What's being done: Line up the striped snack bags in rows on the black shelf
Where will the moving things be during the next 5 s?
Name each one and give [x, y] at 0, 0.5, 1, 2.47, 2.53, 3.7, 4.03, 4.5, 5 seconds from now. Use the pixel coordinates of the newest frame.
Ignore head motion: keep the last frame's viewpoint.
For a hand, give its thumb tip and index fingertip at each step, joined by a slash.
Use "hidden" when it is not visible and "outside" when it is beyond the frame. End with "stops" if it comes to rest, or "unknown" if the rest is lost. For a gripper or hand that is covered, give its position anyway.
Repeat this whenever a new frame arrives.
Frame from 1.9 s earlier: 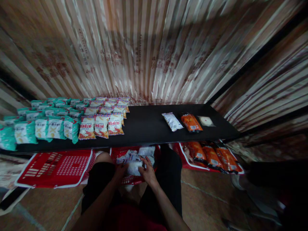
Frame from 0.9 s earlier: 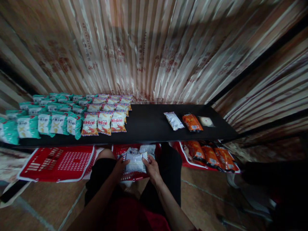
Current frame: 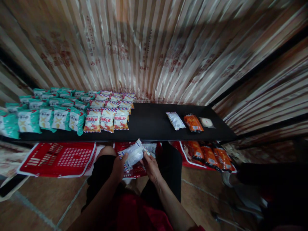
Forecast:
striped-edge snack bag: [134, 155] [135, 156] [136, 157] [140, 161] [140, 162] [134, 168] [135, 170] [135, 163] [137, 159]
left hand: [129, 152]/[130, 153] [130, 154]/[130, 154] [128, 157]/[123, 152] [138, 171]/[139, 159] [138, 170]/[139, 159] [132, 159]/[130, 166] [134, 158]/[132, 163] [133, 156]/[132, 154] [137, 157]/[135, 155]
right hand: [144, 152]/[143, 152] [139, 155]/[139, 154] [139, 157]/[140, 155] [142, 153]/[143, 154] [142, 153]/[144, 153] [137, 160]/[133, 157] [135, 162]/[133, 162] [140, 154]/[138, 156] [143, 151]/[139, 154]

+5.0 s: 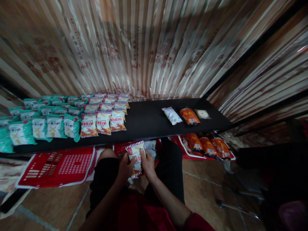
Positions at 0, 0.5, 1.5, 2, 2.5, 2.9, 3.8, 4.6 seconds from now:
striped-edge snack bag: [137, 158] [140, 156] [134, 149] [133, 148] [133, 147] [134, 150] [140, 146] [146, 116]
left hand: [137, 157]/[134, 154] [138, 164]/[136, 156] [130, 155]/[130, 154] [128, 154]/[128, 151] [127, 154]/[127, 150] [128, 156]/[128, 152] [134, 152]/[133, 150] [140, 122]/[139, 120]
right hand: [142, 149]/[138, 153] [145, 148]/[141, 151] [137, 155]/[136, 153] [136, 153]/[134, 151] [135, 152]/[135, 151] [135, 155]/[135, 153] [142, 150]/[140, 149] [148, 120]/[147, 121]

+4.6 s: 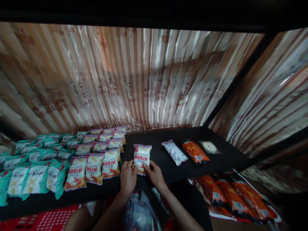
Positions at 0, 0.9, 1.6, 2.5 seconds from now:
striped-edge snack bag: [141, 158] [137, 134] [132, 133] [133, 135]
left hand: [135, 166]/[134, 162] [136, 148]/[136, 143] [134, 146]/[133, 141] [136, 154]/[137, 148]
right hand: [144, 164]/[143, 163] [139, 137]/[140, 139] [134, 135]/[137, 131] [138, 140]/[139, 137]

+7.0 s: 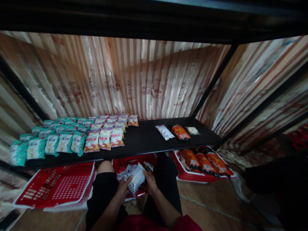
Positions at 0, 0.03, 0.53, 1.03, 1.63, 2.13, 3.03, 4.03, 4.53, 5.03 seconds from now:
striped-edge snack bag: [137, 178] [137, 177] [137, 176] [138, 176] [139, 178] [141, 179] [138, 176] [136, 179] [139, 171] [140, 163]
left hand: [133, 175]/[131, 175] [133, 175]/[131, 175] [133, 174]/[132, 173] [134, 176]/[129, 174] [134, 179]/[140, 174] [144, 190]/[142, 174] [138, 176]/[139, 170] [138, 168]/[138, 174] [137, 160]/[138, 163] [142, 163]/[139, 160]
right hand: [143, 170]/[143, 173] [143, 170]/[144, 173] [142, 170]/[141, 172] [140, 170]/[140, 172] [139, 170]/[141, 171] [141, 170]/[142, 171] [144, 169]/[148, 165] [140, 172]/[136, 173] [144, 165]/[142, 171] [147, 157]/[144, 161]

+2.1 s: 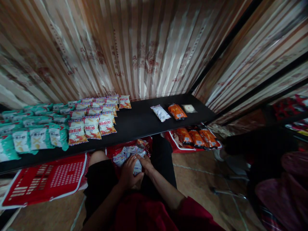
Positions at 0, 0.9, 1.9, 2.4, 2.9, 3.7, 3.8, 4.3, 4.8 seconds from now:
striped-edge snack bag: [137, 163] [135, 161] [132, 166] [135, 158] [136, 149] [134, 140] [134, 139] [133, 131] [132, 126]
left hand: [141, 174]/[138, 159] [134, 162]/[135, 156] [134, 157]/[134, 161] [132, 149]/[134, 151] [137, 151]/[134, 146] [134, 141]/[133, 139] [134, 139]/[132, 138] [132, 131]/[130, 129] [130, 130]/[128, 127]
right hand: [137, 154]/[138, 155] [140, 153]/[143, 148] [136, 159]/[132, 160] [140, 151]/[138, 156] [143, 143]/[139, 147] [141, 138]/[137, 141] [139, 138]/[136, 138] [136, 135]/[135, 131] [136, 128]/[136, 125]

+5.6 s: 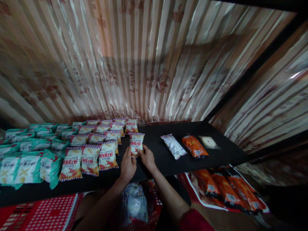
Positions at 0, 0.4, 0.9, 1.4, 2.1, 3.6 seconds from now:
striped-edge snack bag: [136, 144] [135, 136] [132, 131] [131, 130] [131, 131] [130, 137]
left hand: [132, 157]/[130, 147] [132, 154]/[132, 143] [131, 148]/[131, 140] [130, 148]/[131, 140] [130, 153]/[131, 144] [137, 197]/[140, 186]
right hand: [139, 149]/[140, 145] [137, 141]/[138, 139] [135, 136]/[137, 132] unknown

